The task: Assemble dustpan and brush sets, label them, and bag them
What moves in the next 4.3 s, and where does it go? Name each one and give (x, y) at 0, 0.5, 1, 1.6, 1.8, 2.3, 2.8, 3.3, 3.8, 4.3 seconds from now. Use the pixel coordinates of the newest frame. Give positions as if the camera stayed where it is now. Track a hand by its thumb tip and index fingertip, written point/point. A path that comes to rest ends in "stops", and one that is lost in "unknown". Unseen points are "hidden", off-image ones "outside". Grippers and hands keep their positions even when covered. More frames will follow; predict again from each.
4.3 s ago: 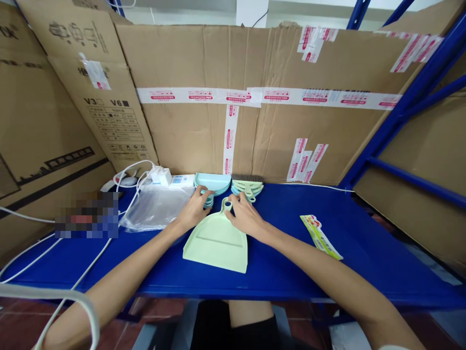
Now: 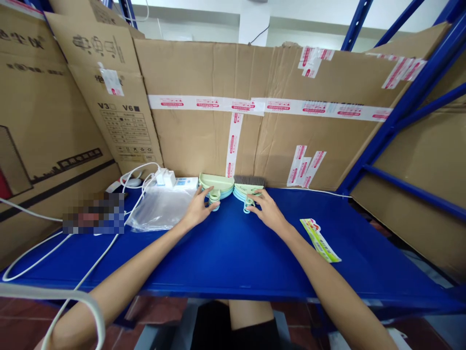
left hand: (220, 203)/(214, 187) (218, 201)/(214, 186) (218, 202)/(213, 186) (218, 195)/(209, 180) (215, 192)/(209, 182) (212, 189)/(207, 182) (206, 189)/(207, 184) (198, 197)/(205, 202) (206, 203)/(211, 211) (202, 205)/(204, 213)
right hand: (247, 206)/(245, 197) (247, 203)/(242, 198) (248, 196)/(242, 192) (283, 199)/(287, 192) (297, 225)/(299, 207) (295, 209)/(297, 200) (265, 201)/(262, 200) (268, 198)/(264, 198) (259, 204)/(255, 205) (252, 206)/(250, 208)

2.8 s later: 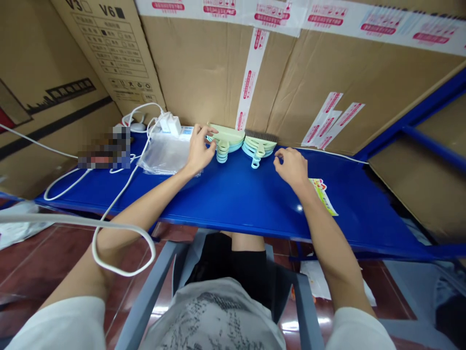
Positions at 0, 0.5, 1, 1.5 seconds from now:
left hand: (217, 139)/(217, 134) (208, 147)/(215, 152) (216, 153)/(221, 161) (212, 155)/(215, 163)
right hand: (278, 158)/(275, 157) (281, 155)/(277, 155) (272, 160)/(267, 160) (264, 161)/(262, 163)

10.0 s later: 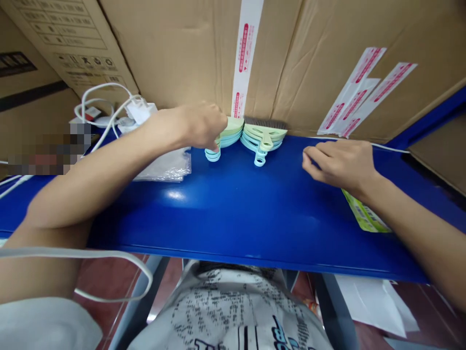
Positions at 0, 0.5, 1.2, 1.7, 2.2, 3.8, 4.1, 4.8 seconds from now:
green plastic dustpan: (230, 126) (223, 113) (261, 211) (226, 219) (246, 216) (223, 193) stops
green plastic dustpan: hidden (224, 123) (307, 214) (304, 209) (305, 213) (300, 201) stops
left hand: (220, 148)/(211, 137) (224, 95)/(201, 105) (258, 275)/(255, 282) (222, 316)/(198, 321) (230, 259)/(222, 257) (229, 184)/(237, 177) (252, 159)/(258, 154) (261, 156)/(271, 159)
right hand: (306, 157)/(308, 161) (312, 152)/(317, 157) (289, 183)/(278, 167) (304, 192)/(310, 188) (295, 207)/(284, 183) (291, 194)/(282, 176) (291, 182)/(285, 169) (295, 168)/(290, 169)

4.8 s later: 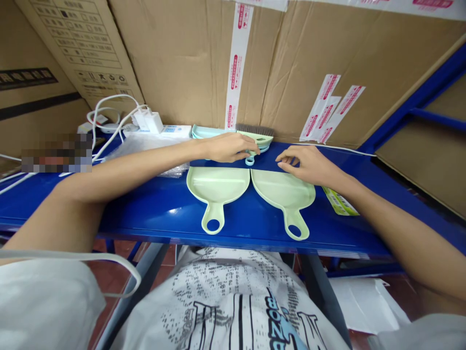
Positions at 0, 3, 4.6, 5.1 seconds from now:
green plastic dustpan: (285, 192) (285, 192) (272, 187) (276, 182)
green hand brush with gray bristles: (254, 136) hidden (219, 181) hidden
green hand brush with gray bristles: (254, 141) (284, 188) (273, 183) (279, 178)
right hand: (279, 163)/(275, 166) (292, 187)/(277, 184) (270, 200)/(282, 206) (270, 205)/(280, 212)

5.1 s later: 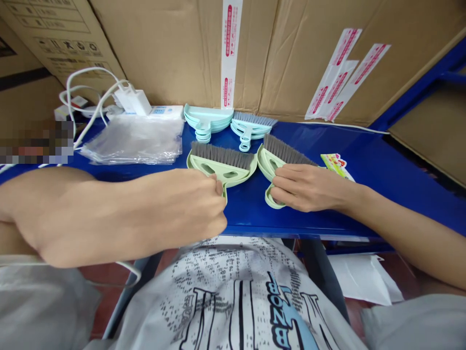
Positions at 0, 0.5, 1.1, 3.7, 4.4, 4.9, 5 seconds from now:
green plastic dustpan: hidden hidden (222, 173) (214, 179) stops
green plastic dustpan: (280, 165) (277, 169) (277, 166) (290, 184) stops
green hand brush with gray bristles: hidden hidden (221, 171) (214, 177) stops
green hand brush with gray bristles: (283, 160) (278, 165) (278, 163) (288, 182) stops
yellow-green label card: (338, 168) (338, 168) (338, 168) (338, 168) (344, 178) stops
right hand: (273, 191)/(283, 198) (284, 186)/(283, 183) (286, 179)/(288, 176) (299, 164)/(284, 162) (333, 165)/(322, 154) (328, 163)/(328, 157) (326, 159)/(327, 156)

